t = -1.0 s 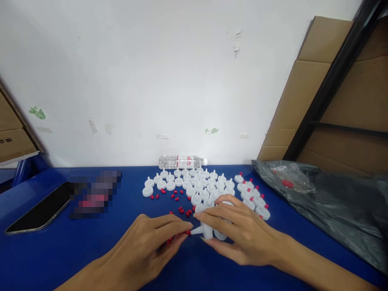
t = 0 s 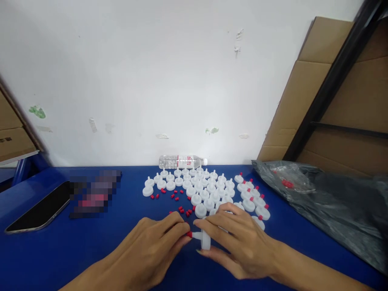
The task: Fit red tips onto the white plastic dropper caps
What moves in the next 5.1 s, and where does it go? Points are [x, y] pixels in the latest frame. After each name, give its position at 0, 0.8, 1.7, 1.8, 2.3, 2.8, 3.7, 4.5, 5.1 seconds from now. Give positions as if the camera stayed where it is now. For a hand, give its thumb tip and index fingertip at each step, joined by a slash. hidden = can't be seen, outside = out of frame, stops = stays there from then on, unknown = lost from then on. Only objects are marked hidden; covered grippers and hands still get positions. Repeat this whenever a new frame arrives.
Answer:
white plastic dropper cap: [205, 238] [227, 195] [248, 176] [248, 176] [246, 179] stops
white plastic dropper cap: [147, 191] [147, 191] [147, 190] [147, 190] [147, 188] [202, 231] [211, 219] [205, 223] [204, 232]
small red tip: [190, 234] [218, 194] [251, 171] [251, 172] stops
small red tip: [152, 196] [152, 196] [152, 196] [152, 196] [152, 196] [152, 196] [151, 197] [169, 210] [192, 229]
left hand: [184, 237]/[190, 235] [166, 224]/[180, 221] [149, 187]/[150, 185] [148, 187]/[150, 185] [145, 183]/[144, 188] [182, 236]/[196, 232] [151, 196]/[153, 197] [179, 223]/[191, 216] [185, 232]/[199, 224]
right hand: [205, 249]/[197, 225] [227, 201]/[222, 191] [248, 173]/[248, 174] [247, 173]/[247, 175] [250, 161]/[248, 164] [199, 251]/[192, 219] [209, 227]/[202, 216] [209, 231]/[203, 216] [205, 240]/[201, 229]

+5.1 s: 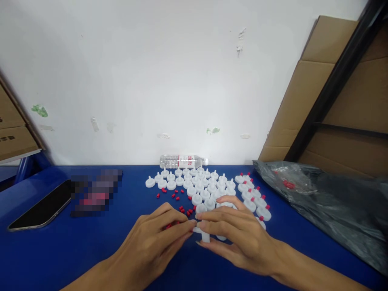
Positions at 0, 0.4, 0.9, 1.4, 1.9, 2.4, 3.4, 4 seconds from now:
white plastic dropper cap: [205, 232] [206, 235] [204, 241] [241, 184] [247, 167] [241, 172] stops
white plastic dropper cap: [150, 182] [150, 182] [150, 182] [150, 182] [151, 182] [149, 182] [194, 221] [200, 228]
small red tip: [193, 229] [191, 232] [190, 240] [230, 182] [250, 165] [248, 166] [241, 168] [241, 168]
left hand: [186, 232]/[200, 224] [186, 236]/[191, 238] [188, 243]/[191, 251] [160, 192]/[164, 191] [153, 187]/[156, 177] [150, 187]/[156, 180] [170, 229]/[188, 226] [177, 232]/[192, 223]
right hand: [206, 240]/[202, 229] [206, 245]/[204, 235] [208, 245]/[200, 245] [232, 183]/[232, 183] [248, 166]/[247, 166] [246, 169]/[239, 170] [211, 224]/[203, 202] [200, 244]/[191, 216]

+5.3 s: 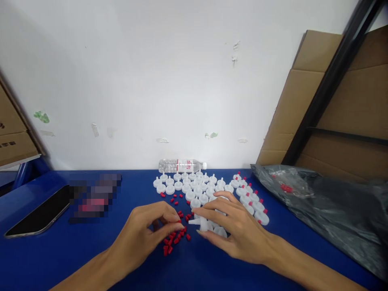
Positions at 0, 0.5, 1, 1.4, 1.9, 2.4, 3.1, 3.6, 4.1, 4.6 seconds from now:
white plastic dropper cap: [202, 223] [200, 231] [198, 238] [198, 239] [200, 246] [200, 236] [261, 185] [273, 230] [269, 229] [268, 232]
white plastic dropper cap: [161, 188] [161, 188] [161, 188] [161, 188] [161, 188] [161, 188] [161, 188] [161, 188] [158, 193] [153, 190]
small red tip: [181, 224] [184, 231] [184, 237] [183, 238] [185, 242] [187, 242] [253, 182] [275, 222] [274, 223] [272, 225]
left hand: [181, 224]/[176, 228] [187, 237]/[183, 239] [186, 244]/[180, 242] [186, 245]/[180, 241] [191, 247]/[184, 248] [193, 245]/[187, 254] [154, 189]/[158, 188] [158, 193]/[162, 182] [156, 191]/[157, 187] [155, 185]/[153, 187]
right hand: [204, 233]/[194, 214] [202, 244]/[193, 222] [201, 251]/[192, 228] [201, 248]/[191, 227] [201, 259]/[192, 230] [206, 251]/[194, 237] [253, 185]/[257, 183] [282, 231]/[272, 229] [279, 232]/[268, 228] [266, 214]/[271, 215]

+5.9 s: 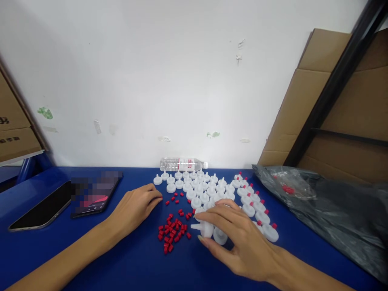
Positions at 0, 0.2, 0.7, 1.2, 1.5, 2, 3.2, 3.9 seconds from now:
white plastic dropper cap: [206, 228] [207, 226] [205, 227] [203, 232] [205, 237] [204, 239] [206, 231] [244, 174]
small red tip: [161, 199] [164, 202] [174, 213] [190, 232] [191, 232] [190, 236] [192, 230] [237, 172]
left hand: [159, 197]/[161, 201] [162, 198]/[163, 202] [181, 221]/[191, 218] [187, 233]/[194, 232] [188, 234]/[197, 231] [190, 241]/[193, 240] [183, 231]/[191, 226] [167, 197]/[171, 197]
right hand: [204, 239]/[196, 218] [207, 237]/[197, 215] [204, 239]/[199, 219] [203, 244]/[199, 226] [204, 251]/[201, 229] [205, 245]/[198, 233] [207, 237]/[198, 224] [237, 173]/[239, 173]

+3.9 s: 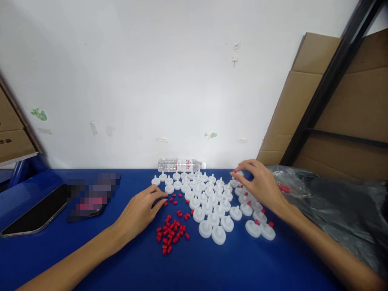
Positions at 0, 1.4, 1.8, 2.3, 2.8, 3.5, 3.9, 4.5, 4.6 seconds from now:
white plastic dropper cap: [241, 174] [245, 178] [241, 183] [241, 183] [241, 183] hidden hidden hidden hidden
white plastic dropper cap: [155, 181] [155, 181] [155, 181] [156, 192] [157, 201] [164, 191] [197, 235] [201, 236] [201, 237]
left hand: [165, 198]/[169, 198] [165, 199]/[165, 202] [151, 183]/[155, 172] [152, 188]/[156, 188] [161, 192]/[160, 194] [160, 195]/[165, 189] [183, 246]/[198, 246] [187, 235]/[190, 235] [185, 234]/[191, 229]
right hand: [235, 173]/[236, 173] [239, 176]/[242, 181] [245, 166]/[248, 175] [243, 169]/[246, 176] [241, 169]/[244, 178] [237, 174]/[237, 181] [201, 259]/[195, 219] [203, 247]/[198, 230] [201, 250]/[198, 233]

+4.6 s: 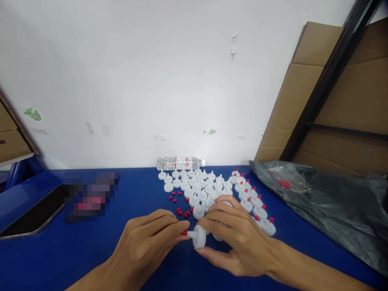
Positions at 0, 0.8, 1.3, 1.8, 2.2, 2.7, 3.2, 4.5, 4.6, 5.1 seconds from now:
white plastic dropper cap: [199, 236] [201, 242] [199, 233] [226, 191] [248, 172] [255, 191] [253, 192] [250, 182] [250, 182] [246, 184]
small red tip: hidden [187, 238] [187, 238] [218, 195] [243, 171] [253, 185] [253, 184] [244, 182] [244, 182] hidden
left hand: [183, 233]/[190, 227] [183, 242]/[183, 250] [184, 240]/[188, 247] [170, 220]/[168, 232] [162, 203]/[157, 218] [164, 204]/[155, 220] [165, 205]/[155, 221] stops
right hand: [201, 248]/[197, 231] [202, 250]/[200, 234] [203, 240]/[196, 222] [224, 197]/[217, 192] [240, 171]/[246, 173] [250, 191]/[259, 193] [249, 189]/[257, 192] [244, 182]/[247, 184] [244, 182]/[247, 184] [243, 174]/[248, 178]

